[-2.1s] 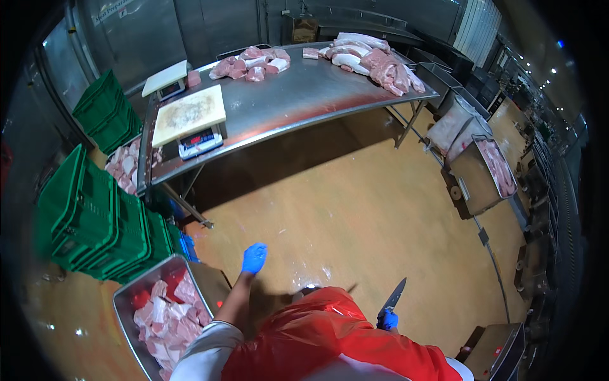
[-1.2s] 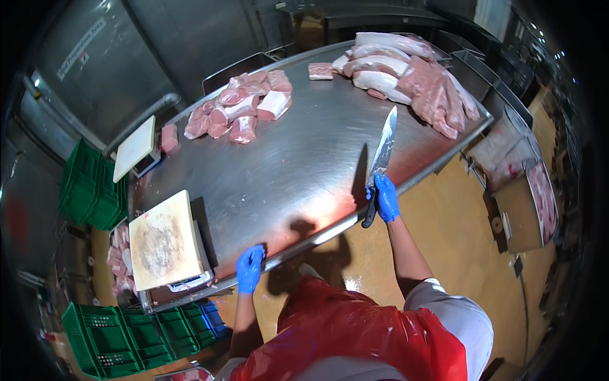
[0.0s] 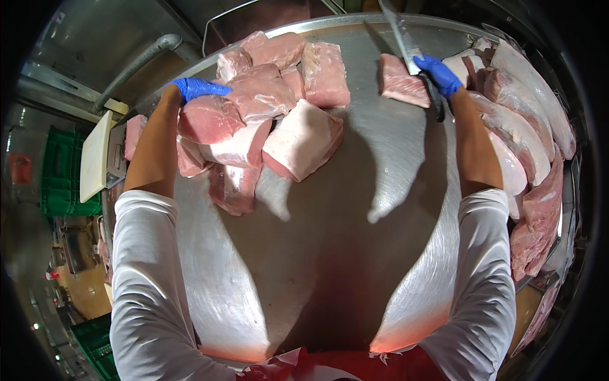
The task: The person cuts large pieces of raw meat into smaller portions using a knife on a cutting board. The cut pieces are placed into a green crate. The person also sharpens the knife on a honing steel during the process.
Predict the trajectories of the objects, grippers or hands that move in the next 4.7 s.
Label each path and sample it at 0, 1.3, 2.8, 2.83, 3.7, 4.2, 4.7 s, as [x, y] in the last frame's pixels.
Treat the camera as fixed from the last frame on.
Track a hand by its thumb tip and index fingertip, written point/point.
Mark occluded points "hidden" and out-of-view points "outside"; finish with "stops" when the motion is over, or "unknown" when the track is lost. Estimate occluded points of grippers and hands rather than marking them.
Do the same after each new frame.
large black-handled butcher knife: [409, 55] [317, 25] [263, 54] [256, 51] [201, 104] [242, 180] [383, 273]
square lean pork chunk: [262, 95] [262, 95] [262, 95] [262, 95] [262, 95] [247, 240] [236, 280]
small pink pork chunk: [135, 136] [135, 136] [134, 137] [135, 137] [156, 151] [176, 223] [178, 273]
marbled pork chunk: hidden [153, 170] [153, 170] [153, 170] [169, 186] [195, 210] [183, 247]
fatty pork chunk with red spot: hidden [188, 162] [188, 162] [188, 162] [198, 157] [212, 177] [194, 209]
flat lean pork chunk: hidden hidden [202, 103] [202, 103] [238, 135] [283, 247] [277, 269]
long lean pork chunk: hidden hidden [224, 255] [224, 255] [224, 255] [261, 276] [252, 318]
left hand: [230, 89]/[229, 92] [186, 65]/[186, 58] [135, 137]/[128, 129] [137, 135]/[127, 126] [157, 170]/[158, 152] [206, 244]/[202, 221] [249, 366]/[224, 353]
right hand: [412, 57]/[406, 62] [320, 29]/[324, 33] [271, 60]/[273, 49] [264, 53]/[267, 43] [213, 113]/[217, 111] [263, 199]/[261, 197] [389, 300]/[383, 288]

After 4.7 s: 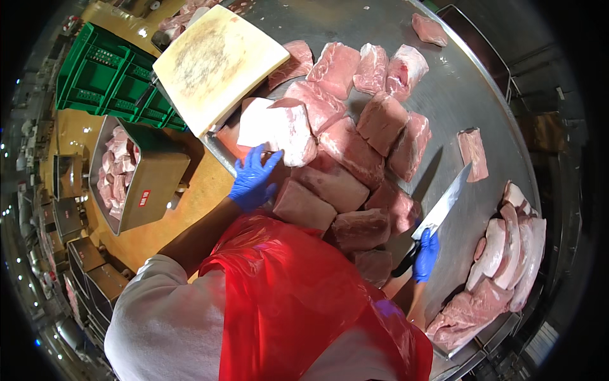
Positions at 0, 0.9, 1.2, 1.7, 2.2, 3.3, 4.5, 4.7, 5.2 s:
large black-handled butcher knife: [440, 211] [320, 252] [312, 173] [329, 84] [166, 161] outside [229, 368] [144, 251] [171, 318]
honing steel with black handle: [147, 93] [147, 93] [158, 82] [177, 63] [168, 84] [172, 339] [181, 310] [194, 329] [173, 341]
round-ended pork chunk with white fat: [255, 122] [273, 138] [247, 142] stops
left hand: [273, 183]/[277, 150] [284, 137]/[273, 110] [190, 144]/[200, 137] [167, 85]/[166, 84] [146, 116]/[144, 119] [122, 269]/[122, 276] [146, 277]/[141, 272] [147, 280]/[144, 276] [147, 302]/[144, 299]
right hand: [428, 229]/[423, 222] [311, 260]/[311, 253] [296, 193]/[296, 195] [307, 123]/[322, 127] [159, 169]/[162, 169] outside [212, 343]/[219, 351] [191, 311]/[197, 320] [191, 327]/[201, 335]

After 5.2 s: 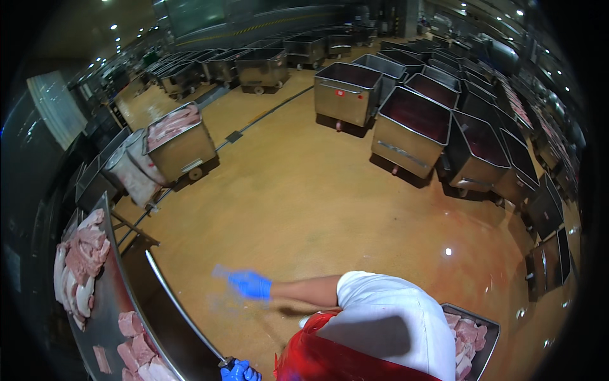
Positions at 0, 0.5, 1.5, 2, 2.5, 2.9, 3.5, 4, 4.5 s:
large black-handled butcher knife: [236, 320] [248, 230] [119, 241] [97, 294] [84, 366] [216, 380] outside outside [168, 380]
honing steel with black handle: [190, 322] [203, 310] [163, 351] outside outside outside outside hidden outside
left hand: [240, 359]/[237, 367] [245, 352]/[243, 361] outside outside outside unknown
right hand: [234, 292]/[222, 284] [254, 253]/[245, 242] [144, 297]/[143, 298] [136, 341]/[135, 341] [101, 372]/[113, 376] [214, 359]/[212, 355] [215, 375]/[214, 373] [228, 369]/[226, 367] outside

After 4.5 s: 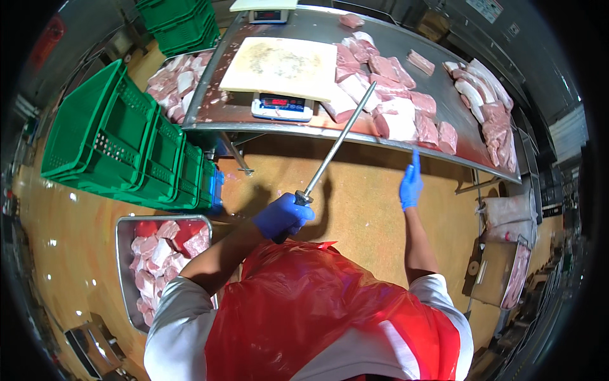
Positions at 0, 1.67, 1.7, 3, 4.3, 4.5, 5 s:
large black-handled butcher knife: [416, 152] [389, 183] [393, 185] [423, 146] [358, 99] [337, 60] [247, 54]
honing steel with black handle: [331, 152] [200, 109] [202, 106] [197, 118] stops
pork loin chunk with white fat cap: [358, 91] [358, 91] [358, 91] [361, 105] [269, 57] stops
left hand: [313, 213]/[302, 214] [198, 144]/[190, 144] [199, 142]/[189, 140] [360, 109]/[369, 94] [260, 81]/[249, 67] [266, 75]/[249, 56] [260, 79]/[256, 79]
right hand: [401, 168]/[400, 158] [387, 205]/[383, 212] [389, 207]/[385, 214] [419, 163]/[413, 168] [355, 120]/[355, 122] [335, 85]/[336, 85] [266, 72]/[268, 66]

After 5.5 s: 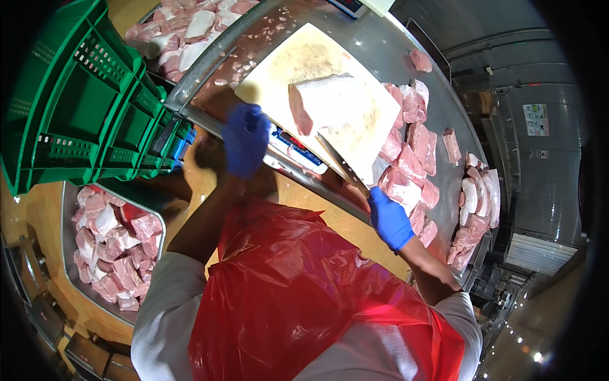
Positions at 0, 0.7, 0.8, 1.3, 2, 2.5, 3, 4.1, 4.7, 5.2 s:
large black-handled butcher knife: [345, 169] [340, 149] [362, 166] [335, 107] [383, 74] [308, 107] [341, 117] [300, 75] [336, 152] [389, 142]
thin pink meat slice: hidden [293, 128] [277, 128] hidden hidden hidden hidden hidden hidden hidden
thin pink meat slice: hidden hidden hidden hidden hidden hidden hidden [279, 119] [232, 102] hidden
left hand: [269, 118]/[262, 114] [292, 133]/[282, 127] [268, 130]/[261, 121] unknown
right hand: [372, 201]/[371, 193] [372, 182]/[370, 170] [393, 196]/[393, 187] [329, 145]/[336, 139] [369, 100]/[367, 100] [331, 151]/[337, 150] [349, 166]/[354, 163] [301, 124]/[307, 115] [358, 210]/[362, 201] [372, 166]/[370, 161]

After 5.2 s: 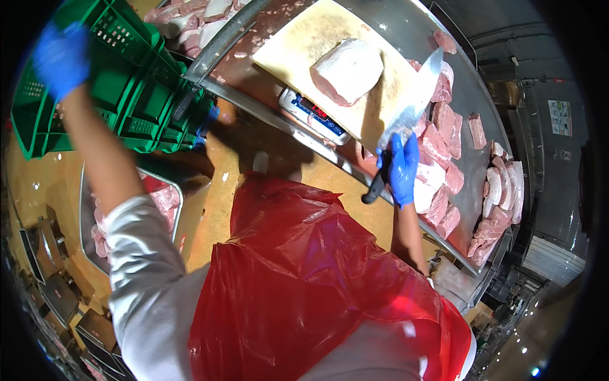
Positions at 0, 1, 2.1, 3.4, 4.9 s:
large black-handled butcher knife: [411, 110] [373, 54] [308, 43] [334, 106] [337, 32]
left hand: [110, 4]/[101, 3] [320, 81]/[312, 75] [312, 95]/[311, 90] [278, 35]/[282, 29] [301, 98]/[299, 94]
right hand: [394, 134]/[392, 129] [379, 83]/[378, 80] [330, 98]/[333, 85] [342, 160]/[348, 148] [322, 76]/[335, 70]

